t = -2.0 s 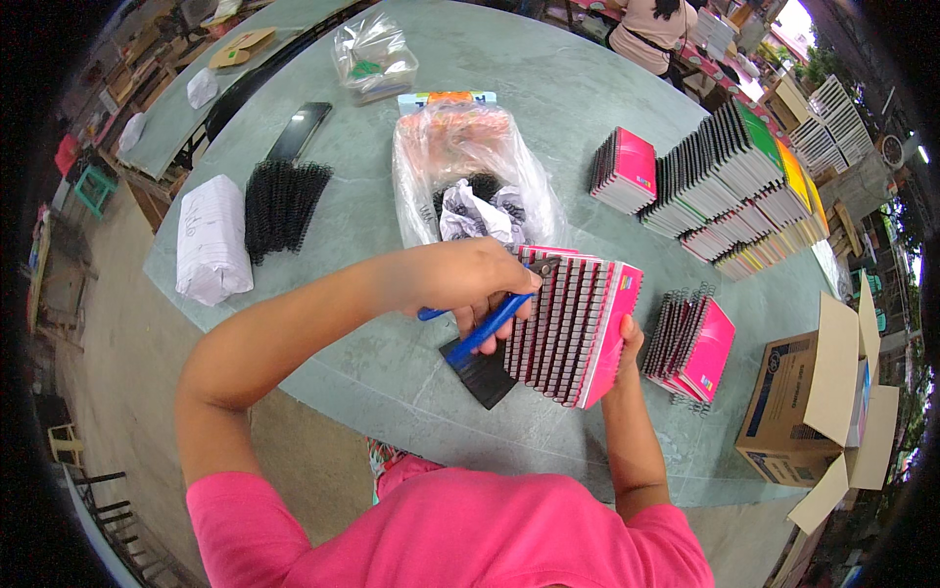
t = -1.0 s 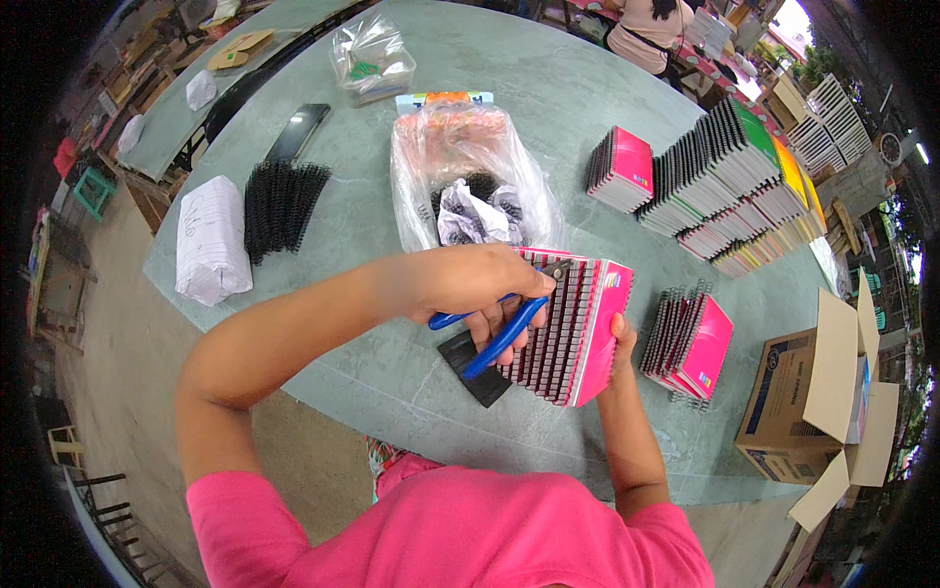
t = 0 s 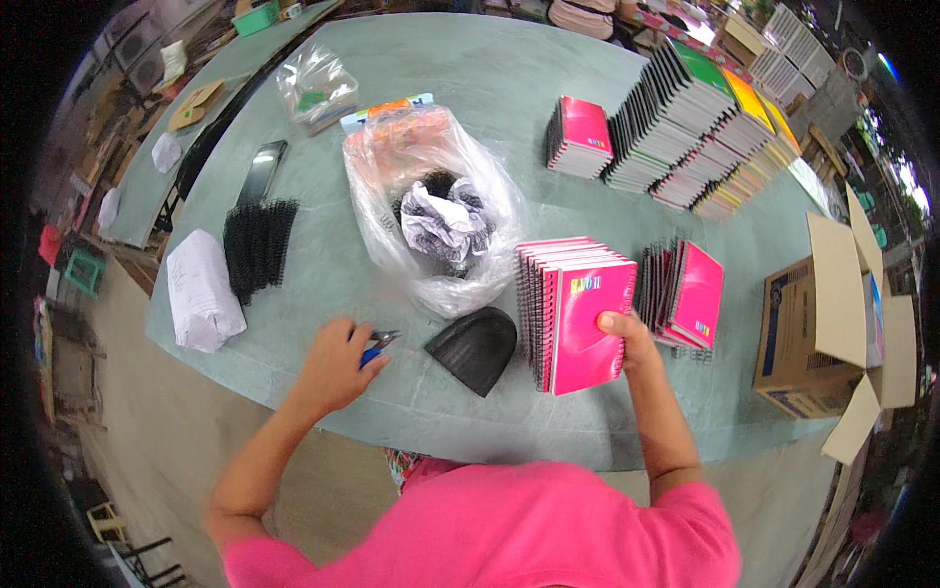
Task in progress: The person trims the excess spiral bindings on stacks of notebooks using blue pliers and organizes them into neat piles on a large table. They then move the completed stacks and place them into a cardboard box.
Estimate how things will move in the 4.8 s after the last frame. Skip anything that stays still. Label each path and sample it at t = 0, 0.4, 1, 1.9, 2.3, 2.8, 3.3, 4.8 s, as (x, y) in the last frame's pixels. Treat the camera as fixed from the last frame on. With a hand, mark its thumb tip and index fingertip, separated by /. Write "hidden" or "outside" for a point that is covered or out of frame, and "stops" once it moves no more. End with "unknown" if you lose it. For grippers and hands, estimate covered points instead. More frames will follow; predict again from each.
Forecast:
blue-handled pliers: (374, 345) (356, 354) stops
stack of pink spiral notebooks: (576, 313) (567, 330) (567, 356) (573, 292) (581, 123) (604, 104) (617, 106) (604, 106)
stack of pink spiral notebooks: (683, 297) (683, 297) (683, 297) (683, 297) (683, 297) (683, 297) (683, 297) (670, 332)
left hand: (384, 363)/(370, 334) (437, 362)/(437, 316) (550, 394)/(630, 369) (572, 315)/(535, 234) (567, 113)/(563, 114) (607, 93)/(588, 93) (608, 96)/(591, 61) (690, 339)/(662, 318)
right hand: (603, 318)/(578, 291) (562, 382)/(621, 305) (555, 397)/(612, 322) (607, 287)/(572, 273) (580, 315)/(603, 265) (522, 354)/(528, 326) (529, 364)/(530, 337) (632, 484)/(613, 461)

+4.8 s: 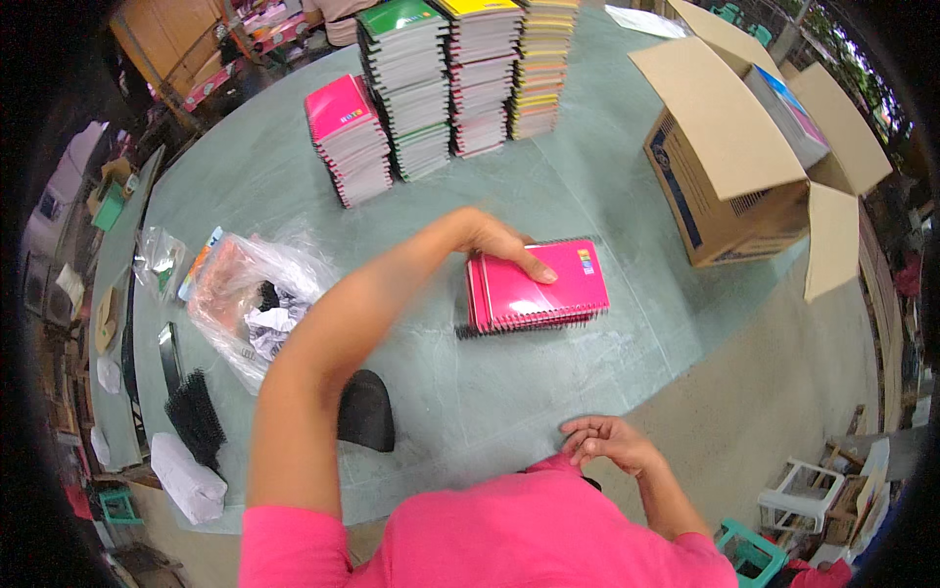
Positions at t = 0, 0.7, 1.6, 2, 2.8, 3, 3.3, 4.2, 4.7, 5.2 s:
blue-handled pliers: (296, 465) (296, 465) (296, 465) (296, 465) (303, 461) (277, 435) (273, 367) (272, 356) (270, 355) (262, 337)
stack of pink spiral notebooks: (535, 287) (670, 443) (636, 398) (631, 394) (462, 319) (425, 331) (410, 327) (391, 338) (382, 338) (372, 325)
left hand: (554, 284)/(534, 268) (678, 424)/(679, 355) (653, 329)/(655, 350) (648, 317)/(644, 342) (312, 485)/(293, 453) (293, 447)/(279, 427) (274, 389)/(257, 359) (271, 374)/(258, 341) (264, 377)/(254, 348) (251, 355)/(244, 326)
right hand: (589, 453)/(567, 433) (721, 455)/(714, 398) (597, 439)/(700, 402) (643, 423)/(652, 374) (491, 285)/(443, 292) (462, 288)/(411, 298) (444, 281)/(400, 290) (421, 279)/(381, 292) (406, 282)/(372, 295) (393, 269)/(366, 283)

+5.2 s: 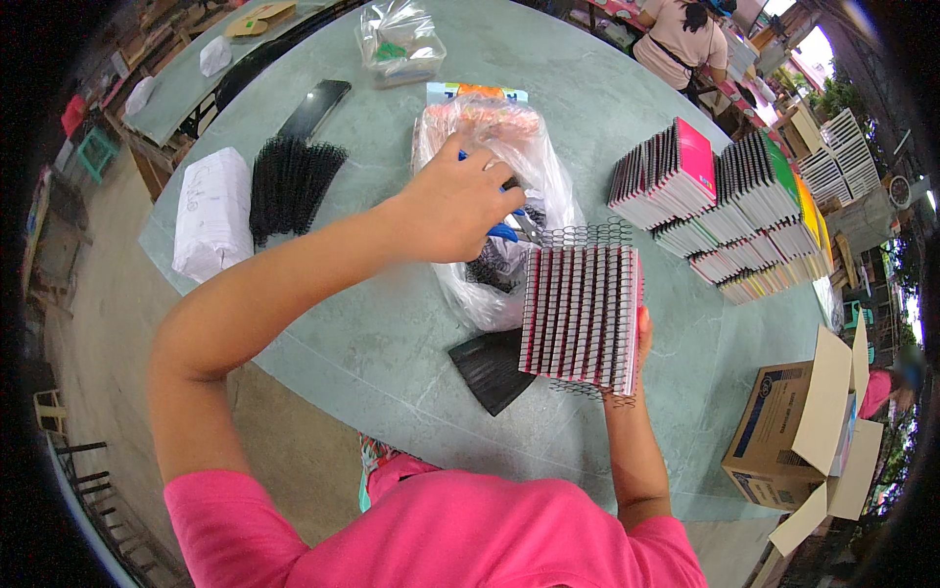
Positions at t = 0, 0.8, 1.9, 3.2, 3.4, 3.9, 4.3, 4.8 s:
blue-handled pliers: (508, 225) (509, 231) (519, 218) (514, 228) (523, 201) (534, 218) (511, 215) (541, 229)
stack of pink spiral notebooks: (582, 315) (574, 312) (566, 305) (558, 308) (560, 309) (561, 313) (552, 308) (552, 313)
left hand: (475, 223)/(504, 198) (470, 231)/(493, 210) (484, 216)/(510, 189) (479, 234)/(494, 210) (483, 213)/(504, 182) (495, 221)/(524, 189) (475, 231)/(490, 207) (501, 233)/(522, 209)
right hand: (647, 306)/(605, 283) (644, 304)/(600, 279) (636, 296)/(592, 272) (626, 297)/(582, 278) (625, 295)/(580, 276) (628, 299)/(582, 279) (620, 295)/(575, 276) (619, 298)/(573, 279)

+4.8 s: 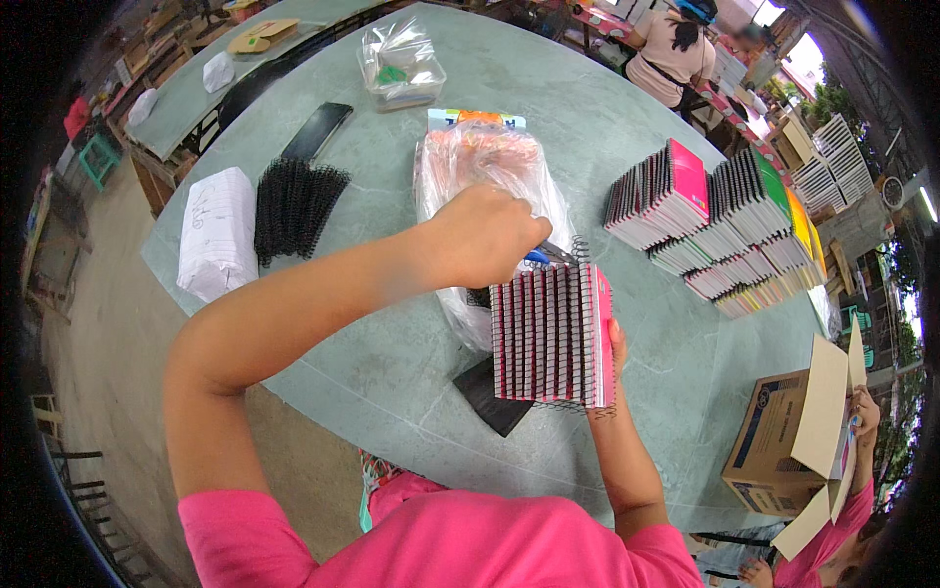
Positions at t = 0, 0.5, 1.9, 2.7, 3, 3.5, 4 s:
blue-handled pliers: (542, 253) (530, 259) (492, 219) (500, 336) (527, 357) (556, 326) (406, 323)
left hand: (504, 257)/(524, 234) (501, 268)/(518, 242) (493, 251)/(483, 229) (535, 321)/(523, 340) (553, 354)/(536, 358) (562, 348)/(553, 327) (425, 332)/(407, 305)

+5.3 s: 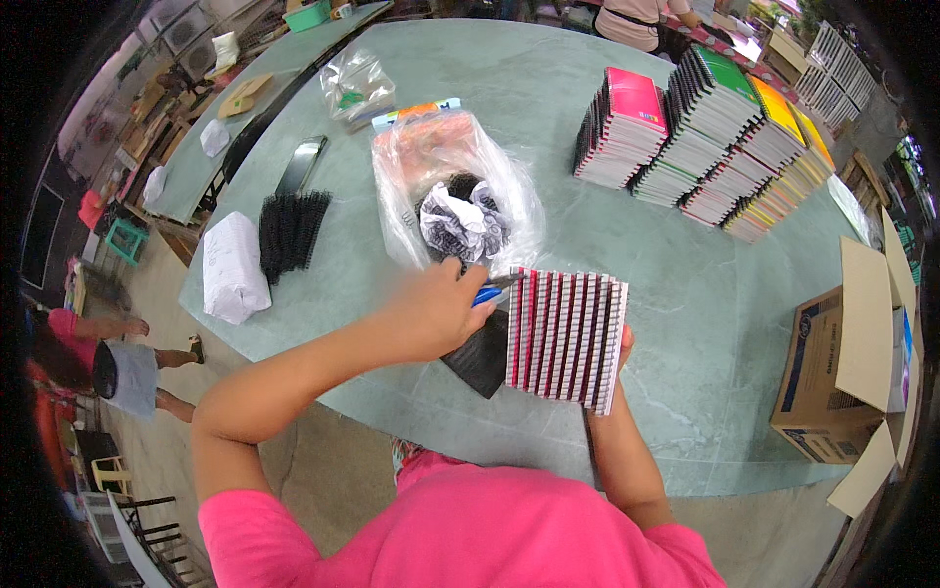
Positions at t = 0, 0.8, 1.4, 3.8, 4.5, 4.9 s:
blue-handled pliers: (489, 293) (498, 293) (509, 323) (417, 262) (525, 330) (533, 305)
stack of pink spiral notebooks: (567, 338) (564, 343) (568, 342) (601, 315) (567, 345) (561, 349)
left hand: (491, 304)/(481, 298) (496, 304)/(491, 306) (513, 296)/(519, 333) (430, 282)/(420, 267) (530, 303)/(538, 342) (530, 315)/(520, 311)
right hand: (632, 329)/(586, 294) (628, 332)/(580, 298) (634, 333)/(578, 296) (633, 311)/(608, 281) (626, 337)/(568, 304) (624, 335)/(567, 301)

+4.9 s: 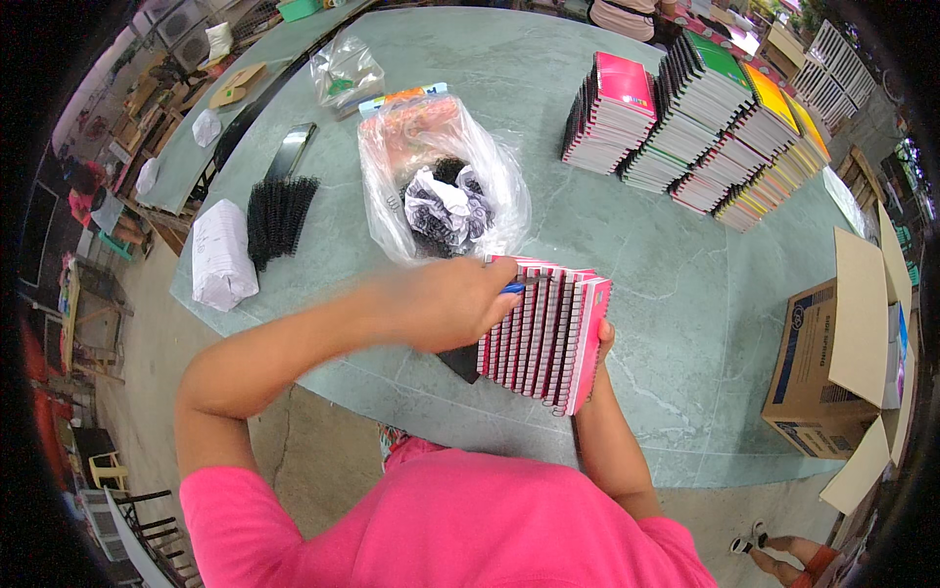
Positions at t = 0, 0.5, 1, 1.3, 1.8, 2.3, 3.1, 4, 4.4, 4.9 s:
blue-handled pliers: (514, 288) (515, 307) (532, 284) (527, 312) (543, 291) (335, 303) hidden hidden (354, 331) (354, 331)
stack of pink spiral notebooks: (545, 334) (545, 333) (546, 333) (545, 331) (547, 329) (637, 318) (663, 365) (637, 484) (652, 414) (607, 349)
left hand: (510, 298)/(501, 294) (532, 278)/(525, 321) (538, 291)/(513, 301) (537, 286)/(527, 317) (543, 306)/(535, 281) (350, 320)/(339, 291) (661, 380)/(693, 328) (656, 455)/(633, 444) (668, 335)/(677, 363) (595, 246)/(619, 281)

